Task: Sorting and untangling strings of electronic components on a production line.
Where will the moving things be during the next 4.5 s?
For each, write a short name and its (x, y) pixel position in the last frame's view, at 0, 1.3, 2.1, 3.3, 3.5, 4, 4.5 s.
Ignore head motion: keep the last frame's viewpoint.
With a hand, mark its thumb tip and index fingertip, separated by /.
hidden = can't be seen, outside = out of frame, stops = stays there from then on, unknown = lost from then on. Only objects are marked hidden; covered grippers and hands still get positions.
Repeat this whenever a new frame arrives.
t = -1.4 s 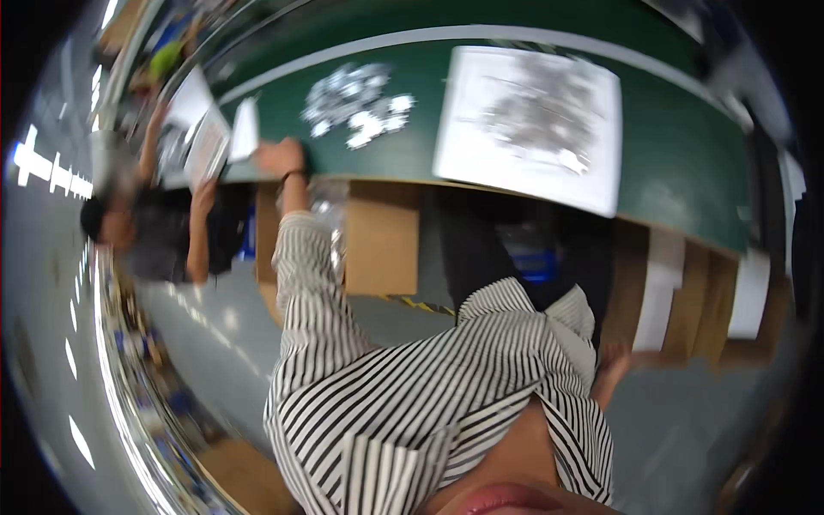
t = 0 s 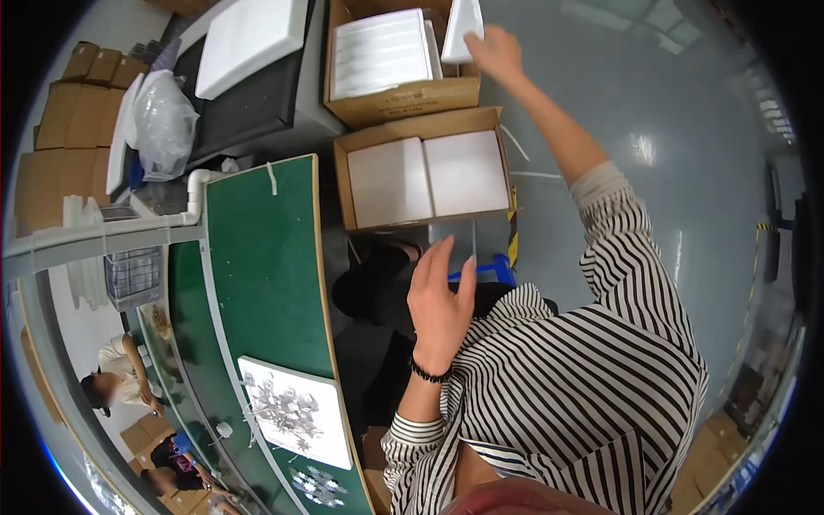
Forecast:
white foam compartment tray of wired components: (257, 54) hidden (241, 46) (233, 33) (237, 39) (186, 138) (216, 297)
flat white foam lid: (250, 39) (250, 39) (250, 21) (274, 124) (273, 136) (251, 215) (303, 265)
left hand: (468, 264)/(450, 241) (343, 445)/(330, 462) (317, 421)/(304, 416) (316, 371)/(308, 364) (295, 334)/(265, 329) (241, 293)/(227, 296) (247, 340)/(257, 304)
right hand: (465, 37)/(482, 45) (310, 339)/(297, 330) (279, 24)/(314, 12) (274, 6)/(285, 10) (285, 7)/(290, 10) (291, 103)/(271, 104) (264, 257)/(271, 256)

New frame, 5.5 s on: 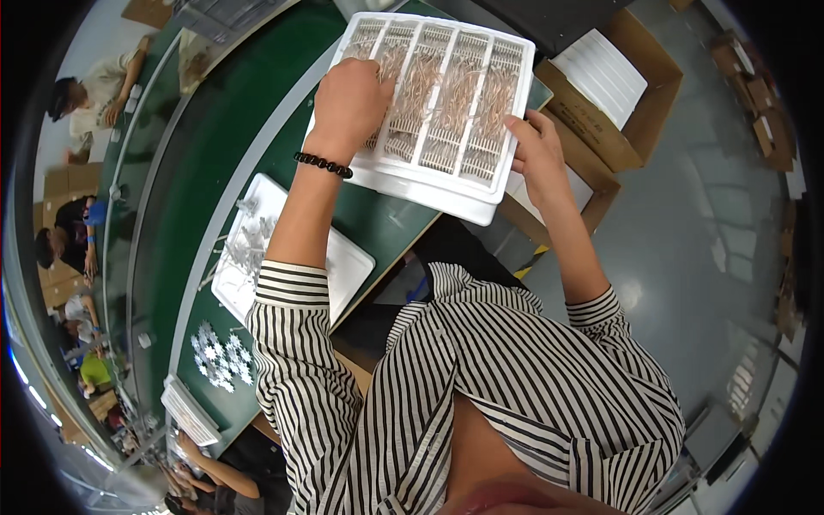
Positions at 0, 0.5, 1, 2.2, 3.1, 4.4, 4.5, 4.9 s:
white foam compartment tray of wired components: (429, 103) (455, 83) (449, 82) (441, 88) (489, 65) (425, 61) stops
bundle of wires with white connectors: hidden (410, 59) (399, 54) (286, 176) (360, 281) (335, 274) (327, 271) (340, 238)
left hand: (380, 81)/(371, 77) (416, 47)/(401, 52) (410, 40)/(402, 51) (256, 153)/(283, 144) (357, 294)/(376, 267) (344, 298)/(351, 268) (333, 296)/(338, 264) (317, 296)/(337, 285)
right hand: (510, 121)/(515, 120) (542, 98)/(540, 99) (537, 102)/(537, 101) (335, 179)/(322, 158) (555, 87)/(545, 89) (345, 238)/(329, 210) (337, 237)/(325, 220) (373, 182)/(367, 178)

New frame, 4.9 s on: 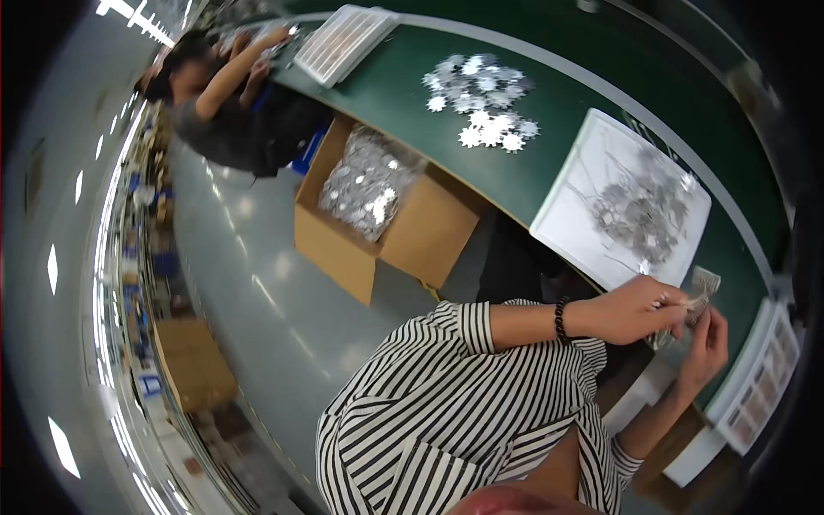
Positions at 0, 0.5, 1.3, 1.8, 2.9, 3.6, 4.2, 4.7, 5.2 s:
bundle of wires with white connectors: (682, 304) (690, 314) (685, 304) (670, 291) (687, 329) (716, 307) (718, 299) stops
small white rubber bands: hidden hidden hidden hidden (730, 334) (708, 408) (679, 425) (675, 427) (669, 426)
left hand: (677, 316)/(677, 330) (684, 326)/(680, 340) (681, 324)/(670, 336) (663, 309)/(676, 312) (702, 341)/(709, 342) (741, 329)/(752, 314) (765, 370)/(768, 353) (771, 368)/(773, 354) (771, 356)/(772, 344)
right hand: (703, 318)/(702, 309) (706, 329)/(705, 320) (694, 318)/(696, 306) (712, 304)/(717, 295) (730, 339)/(724, 335) (704, 415)/(709, 415) (678, 428)/(685, 421) (675, 431)/(680, 424) (668, 430)/(674, 425)

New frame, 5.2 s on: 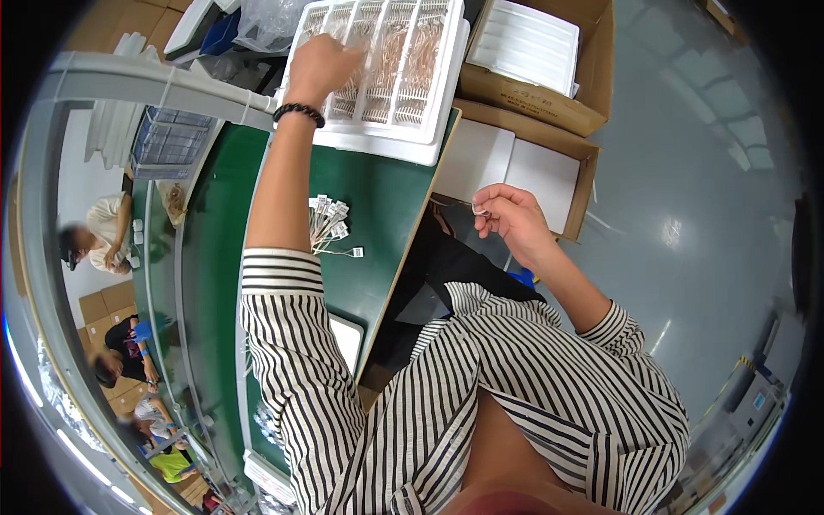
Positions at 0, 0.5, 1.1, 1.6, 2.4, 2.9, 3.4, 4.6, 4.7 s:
bundle of wires with white connectors: (348, 54) (351, 49) (330, 45) (246, 129) (299, 317) (298, 334) (300, 339) (330, 231) (330, 232)
small white rubber bands: (480, 210) (482, 211) (486, 210) (438, 205) hidden hidden (299, 307) (367, 242) (361, 238)
left hand: (344, 62)/(336, 69) (355, 41)/(342, 54) (345, 33)/(347, 44) (207, 111)/(219, 113) (307, 319)/(320, 309) (307, 340)/(319, 330) (308, 350)/(299, 337) (331, 248)/(323, 230) (334, 261)/(323, 234)
right hand: (487, 205)/(477, 202) (487, 208)/(476, 205) (491, 206)/(482, 203) (451, 203)/(439, 207) (306, 296)/(304, 288) (308, 308)/(309, 302) (292, 304)/(297, 302) (370, 238)/(368, 242) (361, 233)/(359, 234)

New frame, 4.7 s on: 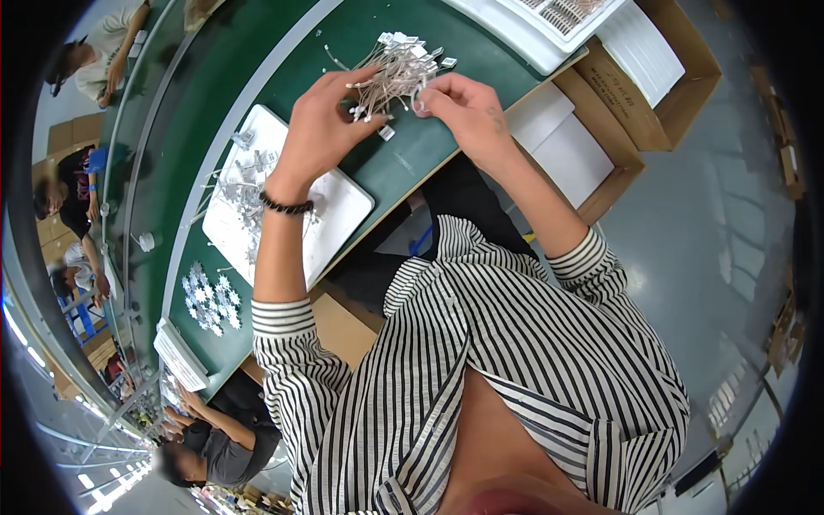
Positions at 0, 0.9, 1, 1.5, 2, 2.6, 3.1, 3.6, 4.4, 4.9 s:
bundle of wires with white connectors: hidden hidden hidden outside outside outside outside outside (285, 36) (279, 92)
small white rubber bands: (421, 103) (542, 110) (540, 110) (551, 124) (550, 122) (555, 121) (551, 128) (563, 134) (431, 20) (376, 66)
left hand: (373, 114)/(377, 80) outside outside outside outside outside outside outside (280, 15)/(298, 54) (265, 94)/(265, 116)
right hand: (426, 97)/(420, 98) (548, 108)/(538, 93) (547, 108)/(535, 92) (556, 123)/(553, 116) (559, 127)/(554, 118) (567, 116)/(557, 115) (565, 120)/(552, 123) (565, 113)/(566, 128) outside/(374, 1) (331, 60)/(337, 74)

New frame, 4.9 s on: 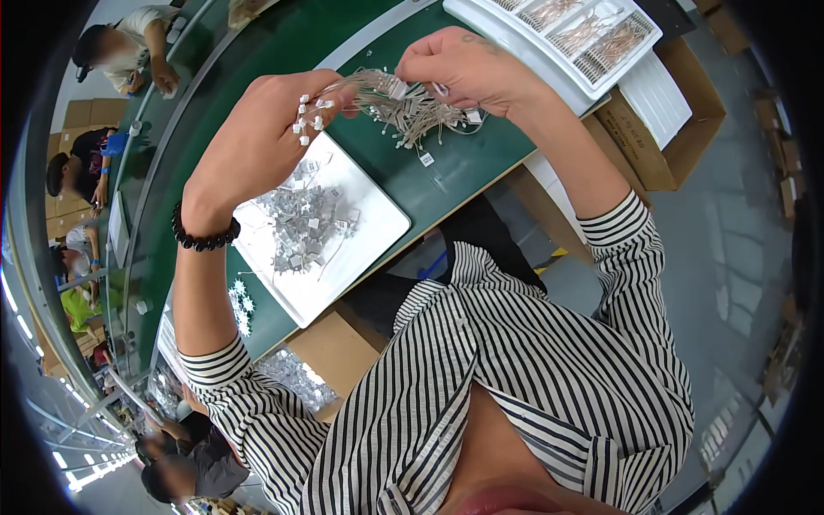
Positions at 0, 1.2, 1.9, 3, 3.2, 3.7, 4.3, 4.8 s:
bundle of wires with white connectors: (354, 94) (440, 33) (463, 17) (439, 110) stops
bundle of wires with white connectors: hidden hidden hidden hidden hidden (608, 29) (600, 13) (593, 4)
small white rubber bands: (442, 89) (465, 65) (504, 78) (583, 150) (592, 165) (609, 191) stops
left hand: (352, 90)/(336, 114) (448, 21)/(457, 49) outside/(462, 18) (506, 68)/(506, 54) (618, 42)/(608, 23) (600, 33)/(581, 20) (604, 23)/(579, 7) (598, 11)/(580, 12)
right hand: (402, 75)/(403, 90) (460, 77)/(449, 85) (516, 79)/(506, 84) (586, 159)/(588, 152) (593, 173)/(596, 165) (610, 195)/(614, 187) (605, 192)/(607, 184) (605, 198)/(606, 187)

